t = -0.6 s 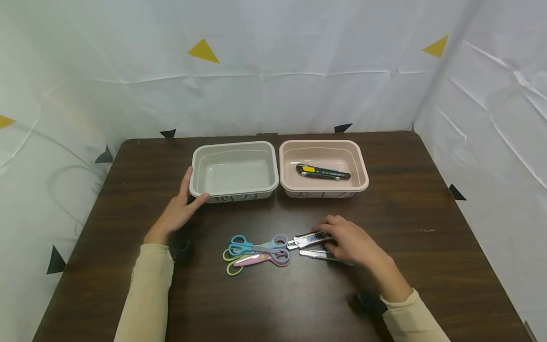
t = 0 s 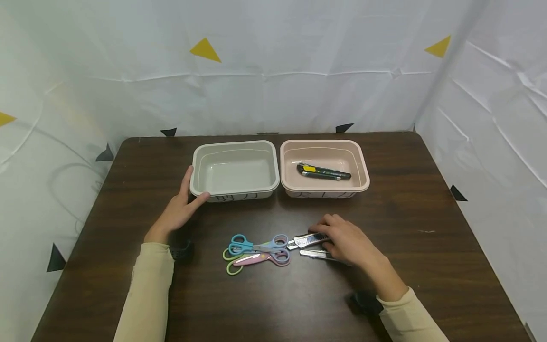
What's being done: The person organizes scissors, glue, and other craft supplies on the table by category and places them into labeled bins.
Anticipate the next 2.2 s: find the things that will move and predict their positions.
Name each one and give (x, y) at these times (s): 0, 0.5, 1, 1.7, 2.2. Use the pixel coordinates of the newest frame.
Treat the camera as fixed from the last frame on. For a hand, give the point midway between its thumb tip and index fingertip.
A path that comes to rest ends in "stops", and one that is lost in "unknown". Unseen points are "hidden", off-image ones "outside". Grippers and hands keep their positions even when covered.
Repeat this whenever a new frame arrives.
wide silver utility knife: (315, 238) (315, 237) (315, 237) (318, 222) (324, 188)
right hand: (317, 233) (316, 233) (317, 233) (322, 217) (328, 186)

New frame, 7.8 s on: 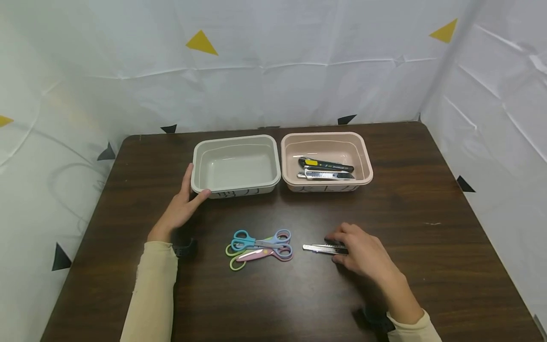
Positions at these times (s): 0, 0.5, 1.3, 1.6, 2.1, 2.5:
slim silver utility knife: (331, 249) (331, 249) (329, 243) (330, 218) (330, 167) (328, 154)
right hand: (329, 245) (330, 247) (326, 241) (329, 216) (328, 169) (326, 157)

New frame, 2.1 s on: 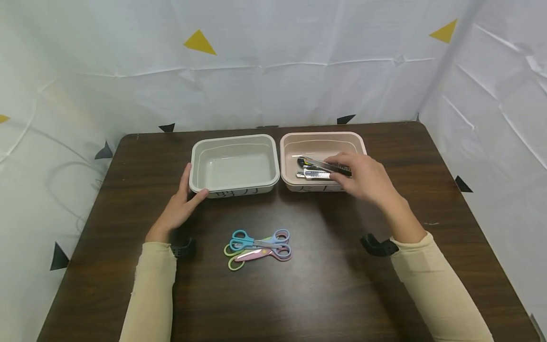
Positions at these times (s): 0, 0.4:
slim silver utility knife: (329, 167) (328, 154)
right hand: (328, 169) (325, 157)

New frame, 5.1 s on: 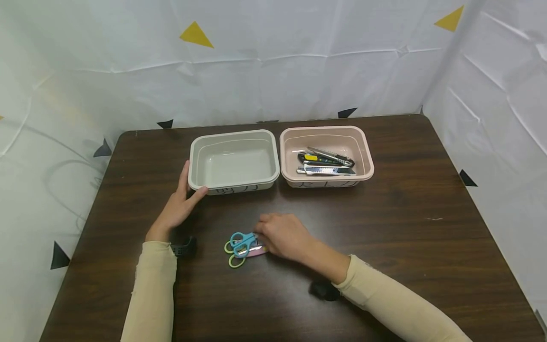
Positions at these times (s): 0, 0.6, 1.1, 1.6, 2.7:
small turquoise scissors: (254, 239) (254, 185) (254, 165) (254, 169) (245, 179)
right hand: (260, 232) (264, 183) (265, 166) (264, 166) (258, 169)

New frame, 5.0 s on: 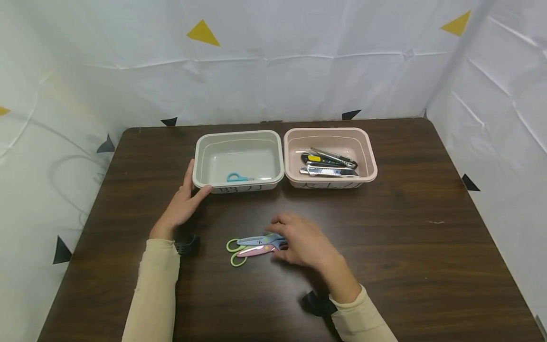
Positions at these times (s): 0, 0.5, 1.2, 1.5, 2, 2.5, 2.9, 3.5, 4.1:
lavender-blue scissors: (266, 239) (266, 240) (271, 242) (270, 241) (267, 238) (260, 218) (252, 195) (250, 172) (250, 176)
right hand: (271, 238) (272, 240) (278, 239) (277, 237) (274, 234) (270, 215) (262, 194) (257, 171) (256, 174)

